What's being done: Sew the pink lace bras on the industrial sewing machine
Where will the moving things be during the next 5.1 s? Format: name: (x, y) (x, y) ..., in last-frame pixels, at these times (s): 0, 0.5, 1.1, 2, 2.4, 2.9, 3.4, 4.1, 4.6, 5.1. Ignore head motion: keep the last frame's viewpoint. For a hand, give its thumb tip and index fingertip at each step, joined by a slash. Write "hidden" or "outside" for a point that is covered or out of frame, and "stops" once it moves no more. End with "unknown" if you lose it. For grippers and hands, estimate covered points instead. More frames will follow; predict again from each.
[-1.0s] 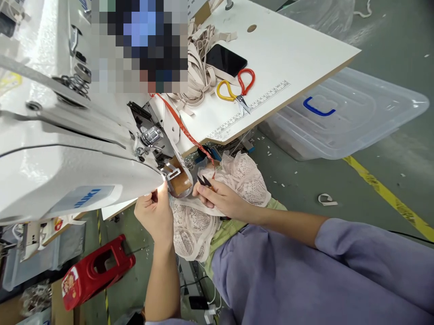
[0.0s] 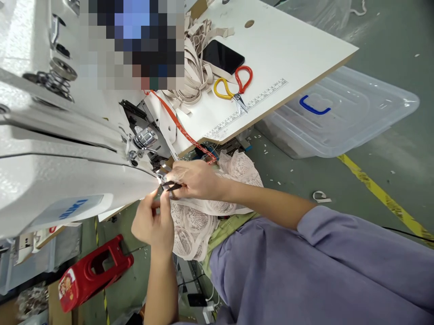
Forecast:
pink lace bra: (231, 176) (231, 176) (231, 176) (231, 176) (231, 176) (231, 176) (231, 176) (231, 176) (238, 191) (256, 275)
small black thread snips: (173, 186) (183, 189) (194, 192) hidden hidden hidden hidden hidden hidden hidden
left hand: (165, 195)/(161, 191) (174, 194)/(176, 197) (182, 195)/(186, 203) (167, 183)/(173, 192) (167, 184)/(173, 194) (167, 183)/(173, 195) (168, 183)/(164, 187) (199, 226)/(199, 220) (237, 223)/(238, 219) (237, 253)/(260, 260)

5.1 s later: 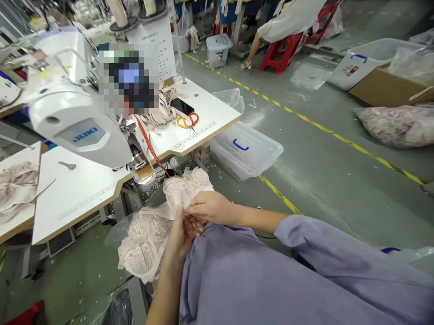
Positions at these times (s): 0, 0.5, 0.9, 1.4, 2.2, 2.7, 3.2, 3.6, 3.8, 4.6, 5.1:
scissors with red and yellow handles: (189, 123) (189, 123) (189, 123) (189, 123) (189, 123) (190, 133) (186, 135) (190, 136) (194, 140) (172, 196) (175, 195)
pink lace bra: (187, 190) (175, 199) (165, 191) (166, 195) (162, 197) (160, 198) (161, 197) (160, 196) (160, 197) (157, 191) (160, 189)
left hand: (184, 203)/(201, 215) (188, 217)/(183, 213) (165, 204)/(172, 201) (158, 207)/(161, 211) (143, 206)/(150, 209) (140, 207)/(146, 211) (142, 206)/(148, 211) (143, 205)/(149, 210) (142, 206)/(148, 210) (144, 202)/(148, 203) (145, 205)/(150, 206)
right hand: (192, 212)/(188, 215) (174, 210)/(176, 209) (161, 210)/(153, 200) (154, 205)/(153, 207) (181, 144)/(175, 142) (195, 132)/(190, 130) (186, 137)/(187, 134) (189, 140)/(186, 137) (194, 142)/(186, 137) (176, 199)/(165, 196) (178, 197)/(170, 196)

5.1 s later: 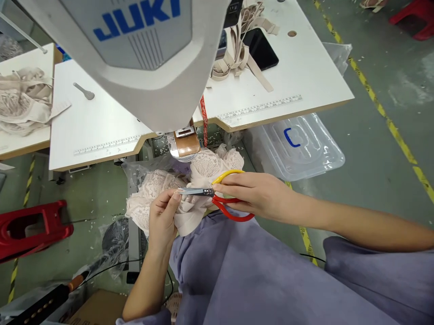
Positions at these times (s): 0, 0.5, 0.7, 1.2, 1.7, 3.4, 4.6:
scissors with red and yellow handles: (222, 193) (224, 198) (224, 199) (225, 197) (219, 194) (222, 194) (244, 169)
right hand: (228, 199)/(215, 191) (231, 203)/(216, 198) (232, 205)/(219, 198) (230, 204)/(222, 192) (225, 200)/(212, 194) (230, 200)/(216, 196) (247, 175)/(238, 164)

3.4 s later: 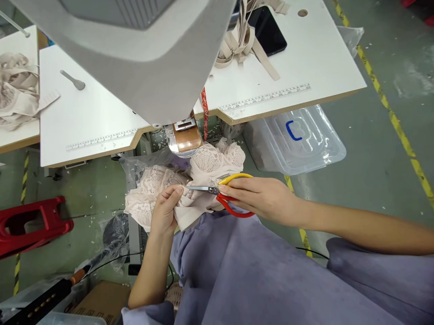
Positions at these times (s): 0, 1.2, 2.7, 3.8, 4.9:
scissors with red and yellow handles: (225, 192) (248, 165) (274, 68) stops
pink lace bra: (206, 177) (203, 180) (246, 215) (235, 177) hidden
left hand: (183, 188)/(184, 190) (178, 188)/(179, 188) (225, 220)/(223, 208) (214, 173)/(203, 187) unknown
right hand: (233, 198)/(218, 194) (252, 171)/(242, 159) (252, 254)/(256, 250) (223, 116)/(213, 104) unknown

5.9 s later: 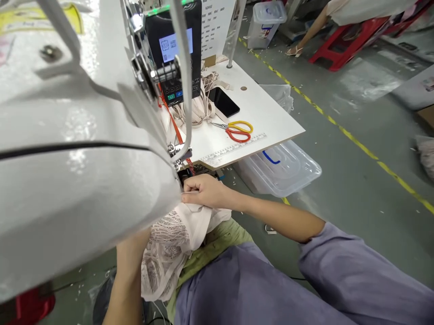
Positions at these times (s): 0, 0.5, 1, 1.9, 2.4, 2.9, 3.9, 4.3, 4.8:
pink lace bra: (190, 224) (186, 226) (198, 244) (207, 235) (209, 224) (237, 231) (198, 263) (228, 251) (229, 237)
right hand: (177, 199)/(192, 199) (181, 198)/(196, 199) (201, 247)/(224, 227) (229, 267)/(251, 273) (225, 242)/(237, 244) (267, 223)/(272, 218) outside/(206, 293) (252, 302)/(255, 268) (186, 71)/(200, 46)

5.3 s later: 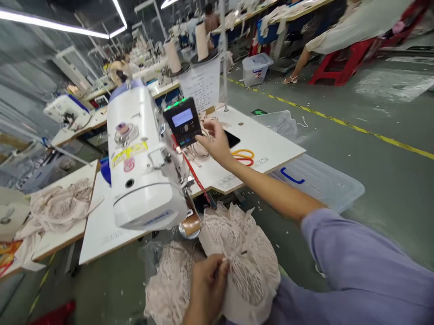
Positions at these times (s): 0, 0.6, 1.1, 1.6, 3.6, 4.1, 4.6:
pink lace bra: (239, 259) (209, 244) (205, 240) (207, 236) (205, 236) (207, 234) (209, 232)
left hand: (226, 263)/(230, 276) (187, 230)/(185, 243) (181, 225)/(176, 242) (179, 228)/(170, 246) (176, 225)/(167, 230) (174, 225)/(163, 229) (173, 226)/(166, 238)
right hand: (199, 145)/(202, 135) (197, 225)/(207, 226) (192, 223)/(195, 215) (222, 253)/(212, 247) (193, 218)/(200, 217) (211, 212)/(201, 215) (222, 212)/(217, 212)

